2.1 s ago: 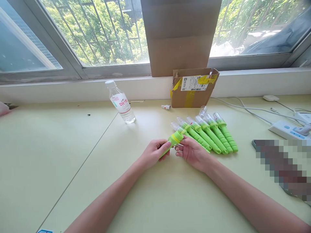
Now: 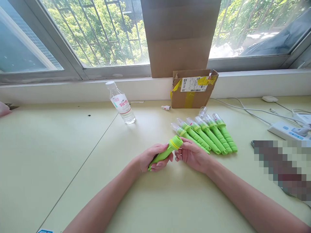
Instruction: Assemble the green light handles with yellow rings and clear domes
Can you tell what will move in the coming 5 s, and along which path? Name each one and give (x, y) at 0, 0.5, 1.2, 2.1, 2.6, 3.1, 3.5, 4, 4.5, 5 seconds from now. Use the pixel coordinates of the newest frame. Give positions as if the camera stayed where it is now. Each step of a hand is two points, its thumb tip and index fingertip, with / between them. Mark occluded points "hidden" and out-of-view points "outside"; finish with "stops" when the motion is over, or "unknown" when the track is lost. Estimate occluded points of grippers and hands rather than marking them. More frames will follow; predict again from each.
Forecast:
green handle with yellow ring: (166, 153) (164, 157) (166, 152) (182, 154) (186, 156) (185, 156) (183, 154) (183, 154) (183, 155) (179, 159)
small white LED module: (166, 108) (166, 108) (166, 108) (166, 108) (166, 108) (166, 108) (166, 108) (166, 109) (162, 106) (155, 132)
left hand: (168, 144)/(171, 162) (167, 151)/(166, 169) (172, 145)/(170, 155) (169, 140)/(170, 146) (168, 133)/(167, 137) (166, 125)/(165, 125) (162, 115)/(161, 109) (162, 115)/(166, 109) (162, 109)/(163, 106) (160, 131)/(160, 132)
right hand: (179, 145)/(177, 144) (176, 151)/(174, 148) (180, 137)/(173, 143) (183, 136)/(175, 139) (184, 138)/(175, 140) (175, 142)/(175, 143) (172, 143)/(174, 141) (172, 143)/(174, 142) (172, 144)/(173, 143) (170, 156)/(166, 147)

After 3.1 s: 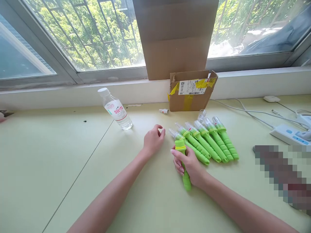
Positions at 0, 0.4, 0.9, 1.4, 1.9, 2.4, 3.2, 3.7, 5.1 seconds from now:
green handle with yellow ring: (184, 166) (182, 163) (182, 163) (182, 164) (178, 169) (175, 171) (176, 172) (177, 172) hidden
small white LED module: (164, 111) (164, 111) (164, 113) (159, 111) (152, 140) (154, 147) (155, 147) (158, 144) hidden
left hand: (164, 130)/(163, 130) (160, 119)/(159, 112) (160, 119)/(164, 112) (160, 114)/(161, 110) (157, 139)/(157, 138) (161, 143)/(158, 148) (165, 149)/(162, 152) (165, 147)/(163, 141) (203, 125)/(204, 123)
right hand: (173, 151)/(174, 151) (169, 151)/(172, 149) (170, 151)/(172, 149) (170, 152)/(172, 150) (168, 165)/(164, 156) (166, 169)/(162, 152) (166, 168)/(163, 155) (166, 165)/(165, 149) unknown

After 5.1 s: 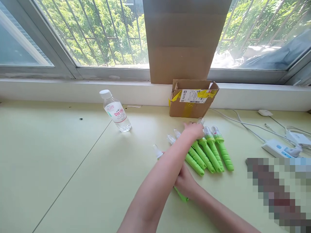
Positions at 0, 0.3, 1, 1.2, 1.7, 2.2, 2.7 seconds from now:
green handle with yellow ring: hidden (178, 191) (172, 178) stops
small white LED module: hidden (158, 151) (157, 152) (158, 152) (161, 149) (164, 147) (165, 147)
clear plastic dome: (201, 122) (188, 124) (149, 129) (149, 141) (158, 147) (163, 144) (164, 144)
left hand: (201, 133)/(202, 131) (201, 125)/(201, 123) (144, 122)/(145, 127) (146, 131)/(148, 135) (165, 144)/(162, 145) (167, 145)/(166, 141) (171, 149)/(168, 144)

